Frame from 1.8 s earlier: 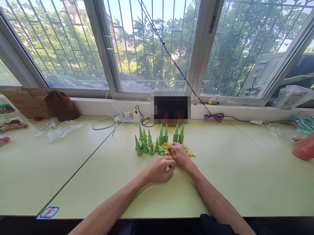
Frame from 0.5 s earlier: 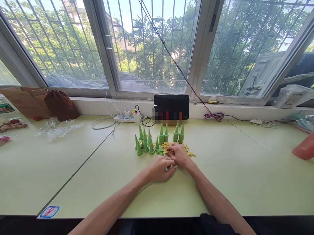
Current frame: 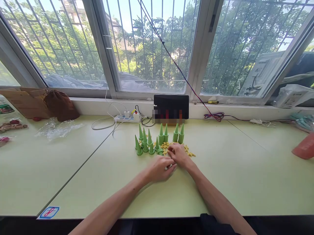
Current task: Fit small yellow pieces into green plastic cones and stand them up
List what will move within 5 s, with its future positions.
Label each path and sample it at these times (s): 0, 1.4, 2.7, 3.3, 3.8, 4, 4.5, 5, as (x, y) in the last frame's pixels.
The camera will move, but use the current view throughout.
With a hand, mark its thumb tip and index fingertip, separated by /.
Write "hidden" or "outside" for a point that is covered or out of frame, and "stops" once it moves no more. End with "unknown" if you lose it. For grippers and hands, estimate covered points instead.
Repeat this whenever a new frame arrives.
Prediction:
green plastic cone: hidden (162, 162) (163, 153) (162, 149) (162, 149) (161, 148) stops
small yellow plastic piece: (167, 151) (166, 146) (170, 143) (167, 145) (166, 144) stops
left hand: (174, 165)/(170, 171) (165, 148)/(167, 151) (167, 155)/(165, 147) (166, 150)/(163, 143) (167, 149)/(163, 141) (167, 148)/(163, 141) stops
right hand: (170, 151)/(169, 153) (168, 145)/(166, 148) (172, 142)/(170, 144) (170, 144)/(170, 147) (169, 145)/(168, 146) (168, 145)/(167, 146) stops

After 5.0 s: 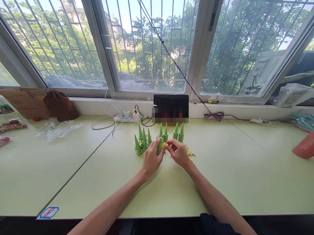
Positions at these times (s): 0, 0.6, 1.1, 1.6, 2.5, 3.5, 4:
right hand: (166, 146)/(166, 145) (167, 145)/(166, 147) (166, 146)/(165, 146) (167, 145)/(166, 148) (168, 144)/(172, 153) (166, 146)/(166, 148) (167, 145)/(169, 153)

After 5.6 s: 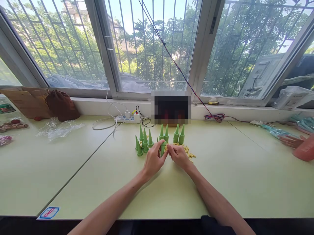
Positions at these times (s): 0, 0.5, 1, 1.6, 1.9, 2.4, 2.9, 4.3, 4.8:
right hand: (168, 145)/(171, 156) (167, 147)/(168, 151) (169, 145)/(171, 153) (168, 147)/(169, 151) (169, 146)/(172, 154) (167, 147)/(168, 149) (170, 146)/(173, 154) (169, 146)/(171, 152) (169, 146)/(170, 152)

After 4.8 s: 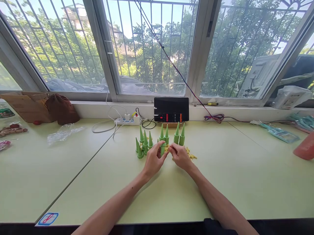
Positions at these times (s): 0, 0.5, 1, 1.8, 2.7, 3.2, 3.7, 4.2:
left hand: (168, 152)/(166, 143) (168, 151)/(166, 143) (168, 151)/(166, 143) (170, 154)/(168, 147) stops

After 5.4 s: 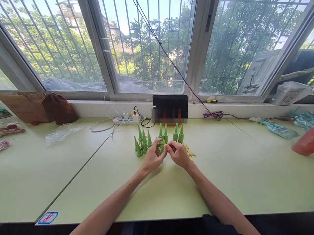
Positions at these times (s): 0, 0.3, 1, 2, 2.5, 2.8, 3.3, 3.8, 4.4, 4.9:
left hand: (168, 149)/(165, 141) (167, 149)/(164, 142) (167, 150)/(164, 142) (166, 150)/(165, 142) (166, 150)/(164, 142) (166, 150)/(164, 141) (166, 148)/(164, 137) (167, 149)/(167, 144) (168, 147)/(167, 144) (161, 143)/(162, 150)
right hand: (167, 146)/(168, 151) (167, 145)/(169, 151) (168, 145)/(172, 153) (168, 145)/(172, 152) (167, 145)/(172, 152) (167, 144)/(171, 152) (167, 144)/(168, 149) (170, 142)/(175, 150) (169, 143)/(173, 151) (165, 150)/(165, 151)

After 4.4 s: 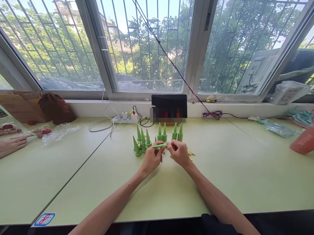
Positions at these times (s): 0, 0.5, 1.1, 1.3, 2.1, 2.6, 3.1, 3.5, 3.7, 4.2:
small yellow plastic piece: (166, 146) (165, 148) (164, 151) (164, 151) hidden hidden (165, 146) (164, 145) (164, 145) hidden
left hand: (167, 147)/(166, 144) (160, 143)/(161, 150) (162, 144)/(160, 153) (162, 145)/(160, 153) (162, 144)/(157, 152) (160, 143)/(155, 150) (164, 149)/(159, 156) (165, 153)/(165, 157) (164, 153)/(160, 158) (160, 147)/(157, 154)
right hand: (168, 143)/(172, 151) (164, 149)/(164, 151) (164, 151)/(167, 156) (164, 151)/(167, 156) (163, 149)/(165, 152) (166, 145)/(165, 150) stops

